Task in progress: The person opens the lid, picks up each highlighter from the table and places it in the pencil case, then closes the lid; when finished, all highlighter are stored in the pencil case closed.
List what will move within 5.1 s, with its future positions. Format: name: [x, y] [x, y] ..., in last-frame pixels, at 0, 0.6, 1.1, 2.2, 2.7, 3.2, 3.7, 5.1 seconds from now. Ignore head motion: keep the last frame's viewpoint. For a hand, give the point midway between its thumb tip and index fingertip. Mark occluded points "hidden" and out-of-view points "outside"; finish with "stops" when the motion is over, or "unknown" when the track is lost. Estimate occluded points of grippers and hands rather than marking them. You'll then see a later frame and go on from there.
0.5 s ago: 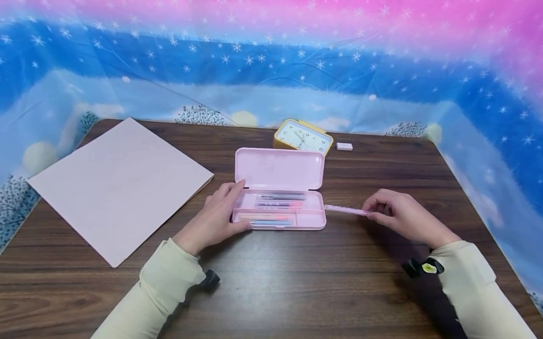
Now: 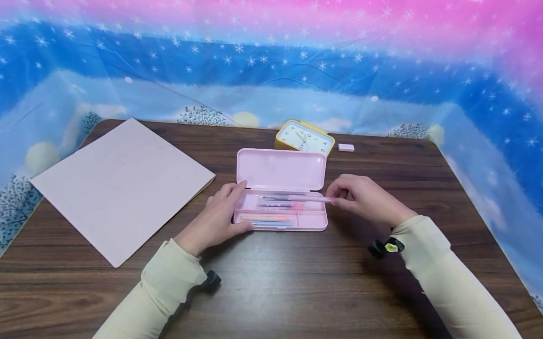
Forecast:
pink pencil case: [281, 191] [281, 191] [281, 191] [281, 191] [281, 191] [281, 191] [281, 194] [284, 210]
pale pink highlighter: [310, 198] [285, 196] [279, 195] [280, 197] [280, 197] [280, 197] [280, 197] hidden
right hand: [322, 199] [295, 199] [293, 198] [355, 197] [345, 191] [326, 170] [312, 158] [316, 202]

